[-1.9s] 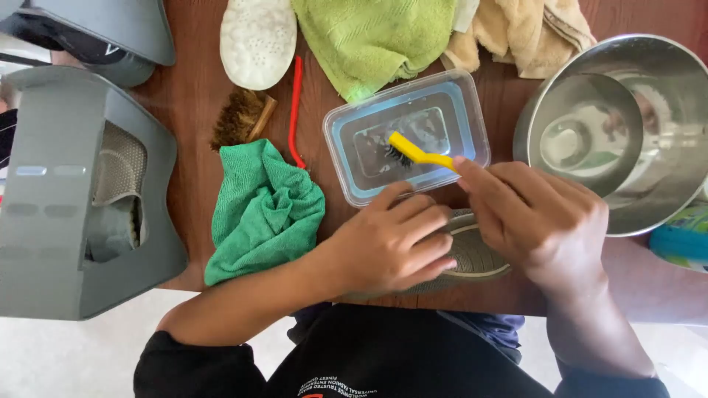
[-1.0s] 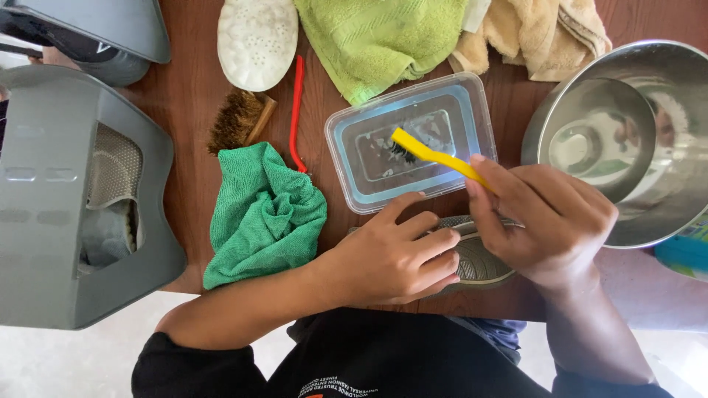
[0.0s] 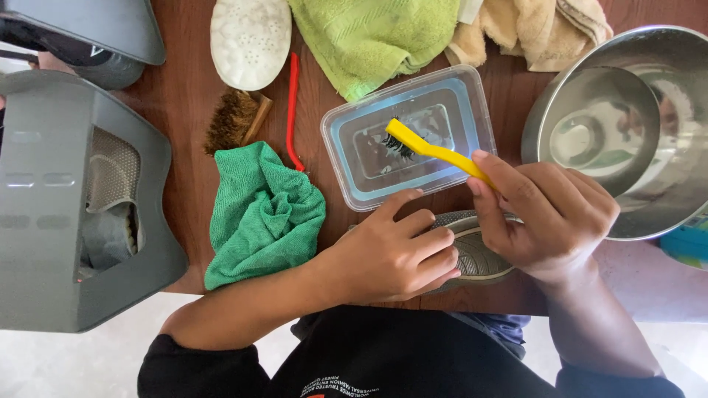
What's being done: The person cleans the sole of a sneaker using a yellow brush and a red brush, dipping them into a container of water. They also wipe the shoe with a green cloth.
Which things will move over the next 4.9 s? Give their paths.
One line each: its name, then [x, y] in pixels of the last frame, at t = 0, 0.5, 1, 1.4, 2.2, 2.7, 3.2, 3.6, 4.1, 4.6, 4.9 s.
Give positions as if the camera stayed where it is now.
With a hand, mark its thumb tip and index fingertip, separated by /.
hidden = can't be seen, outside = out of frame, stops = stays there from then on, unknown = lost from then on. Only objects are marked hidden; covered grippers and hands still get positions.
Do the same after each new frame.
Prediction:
yellow brush: [465, 165] [472, 158] [479, 162] [470, 170] [515, 197] [562, 292] [580, 282] [573, 286] [544, 290] [561, 285] [554, 289]
gray mesh sneaker: [429, 251] [429, 251] [429, 251] [427, 251] [437, 268] [437, 265] stops
left hand: [461, 262]/[436, 254] [462, 263]/[436, 253] [461, 261]/[436, 255] [460, 260]/[435, 253] [469, 303]/[481, 226] [439, 287]/[474, 218] [442, 284]/[470, 217] [440, 283]/[469, 217] [441, 283]/[468, 217] [441, 284]/[467, 217] [441, 296]/[467, 214]
right hand: [480, 173]/[480, 158] [485, 173]/[486, 150] [490, 174]/[493, 154] [478, 172]/[471, 163] [528, 197]/[532, 205] [525, 255]/[558, 303] [554, 265]/[549, 273] [551, 270]/[548, 293] [519, 264]/[511, 284] [537, 264]/[526, 279] [519, 259]/[513, 282]

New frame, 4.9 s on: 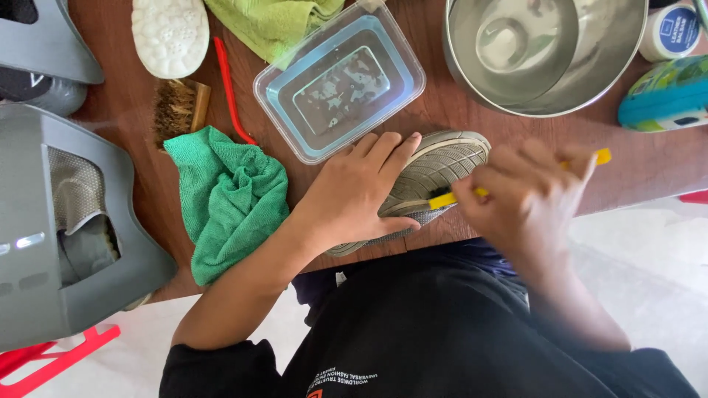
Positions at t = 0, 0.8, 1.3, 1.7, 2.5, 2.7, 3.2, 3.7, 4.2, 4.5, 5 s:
yellow brush: [517, 180] [508, 167] [491, 180] [486, 181] [486, 183] [508, 176] [484, 184] [504, 178] [543, 170] [537, 167] [485, 188]
left hand: [419, 226]/[415, 136] [419, 227]/[414, 136] [414, 225]/[415, 136] [415, 226]/[414, 135] [415, 225]/[414, 136] [414, 226]/[414, 136] [414, 226]/[414, 137] [412, 229]/[414, 136] [413, 229]/[416, 136] [411, 238]/[416, 137] [405, 244]/[415, 139]
right hand: [478, 164]/[479, 188] [478, 159]/[475, 173] [461, 169]/[471, 194] [460, 168]/[472, 196] [457, 171]/[466, 200] [477, 158]/[486, 192] [456, 172]/[461, 197] [473, 163]/[474, 188] [516, 151]/[515, 181] [507, 161]/[511, 181] [448, 181]/[449, 208]

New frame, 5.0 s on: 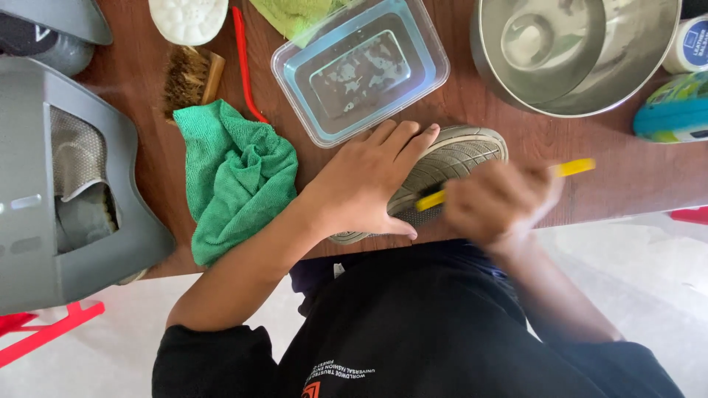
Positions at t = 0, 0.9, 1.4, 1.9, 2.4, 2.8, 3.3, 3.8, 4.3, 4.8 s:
yellow brush: [501, 185] [558, 174] [533, 175] [527, 154] [483, 172] [522, 150] [507, 179] [501, 188] [527, 166] [540, 166]
left hand: [412, 237]/[434, 130] [427, 213]/[456, 135] [429, 213]/[443, 126] [422, 218]/[431, 132] [416, 218]/[430, 136] [420, 218]/[427, 139] [422, 232]/[432, 132] [412, 230]/[431, 134] [417, 231]/[430, 137] [423, 224]/[426, 141]
right hand: [464, 174]/[462, 202] [536, 167]/[538, 187] [511, 172]/[507, 195] [506, 137]/[501, 172] [439, 171]/[448, 195] [471, 134]/[484, 158] [458, 173]/[472, 202] [458, 184]/[469, 204] [495, 153]/[503, 179] [510, 146]/[541, 162]

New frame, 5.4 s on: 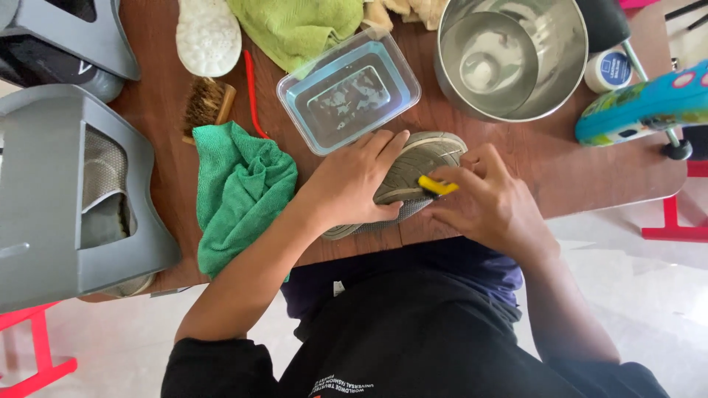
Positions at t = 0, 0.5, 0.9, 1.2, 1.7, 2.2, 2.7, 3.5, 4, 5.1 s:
yellow brush: [470, 190] [481, 176] [478, 164] [478, 163] [480, 163] [465, 167] [475, 171] [494, 157] [510, 173] [486, 181]
left hand: [397, 209]/[407, 136] [398, 207]/[407, 134] [399, 205]/[409, 133] [404, 201]/[407, 132] [403, 201]/[406, 132] [402, 200]/[406, 131] [404, 202]/[405, 131] [408, 210]/[407, 140] [401, 213]/[405, 151] [400, 218]/[408, 155]
right hand: [432, 211]/[437, 175] [454, 191]/[443, 180] [449, 183]/[451, 179] [437, 181]/[442, 177] [441, 184]/[441, 179] [429, 180]/[420, 176] [436, 187]/[433, 181] [445, 168]/[466, 168] [468, 165]/[482, 191] [437, 178]/[448, 198]

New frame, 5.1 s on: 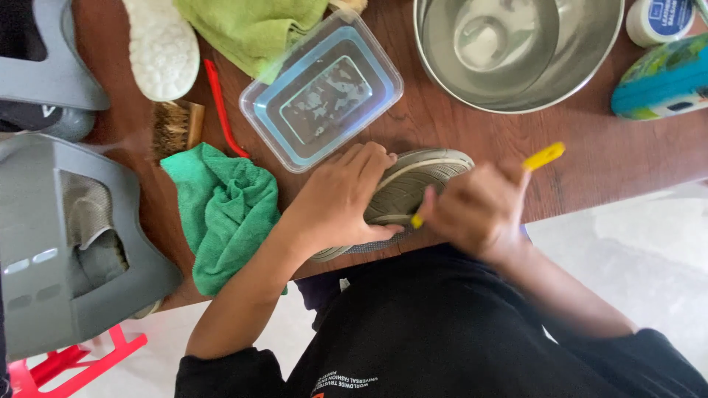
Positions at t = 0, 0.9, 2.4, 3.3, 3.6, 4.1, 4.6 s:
yellow brush: [486, 187] [453, 180] [501, 170] [423, 105] [389, 78] [377, 84] [370, 93]
left hand: [391, 230]/[393, 162] [389, 228]/[386, 168] [398, 228]/[407, 150] [359, 145]/[344, 133] [303, 120]/[296, 108] [295, 103]/[291, 100] [293, 110]/[292, 110]
right hand: [428, 186]/[441, 209] [395, 184]/[411, 203] [455, 171]/[459, 196] [393, 122]/[397, 123] [391, 75]/[386, 71] [391, 69]/[375, 68] [399, 83]/[359, 84]

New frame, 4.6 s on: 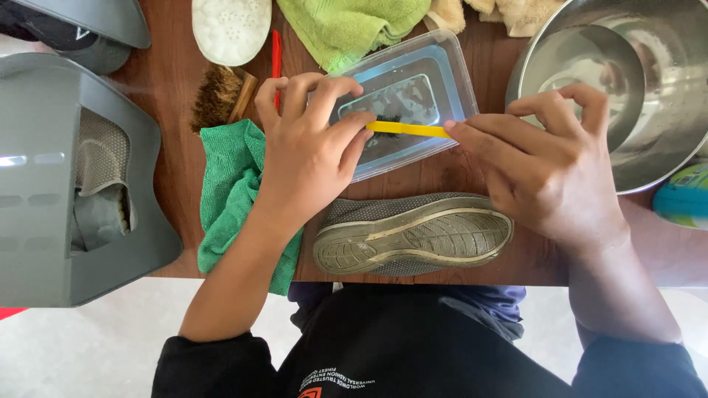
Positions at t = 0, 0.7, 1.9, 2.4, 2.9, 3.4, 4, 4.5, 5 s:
yellow brush: [457, 133] [462, 126] [504, 127] [515, 123] [528, 148] [546, 250] [535, 228] [501, 235] [544, 213]
left hand: [366, 121]/[367, 122] [373, 112]/[371, 108] [379, 144]/[371, 104] [370, 162]/[374, 151] [414, 235]/[393, 219] [443, 281]/[451, 206] [426, 266]/[435, 192] [421, 266]/[423, 200] [424, 266]/[423, 203]
right hand: [490, 133]/[451, 121] [500, 128]/[466, 122] [530, 132]/[514, 112] [500, 137]/[541, 127] [485, 166]/[556, 156] [518, 238]/[556, 263] [481, 226]/[520, 217] [450, 234]/[479, 227] [499, 197]/[546, 224]

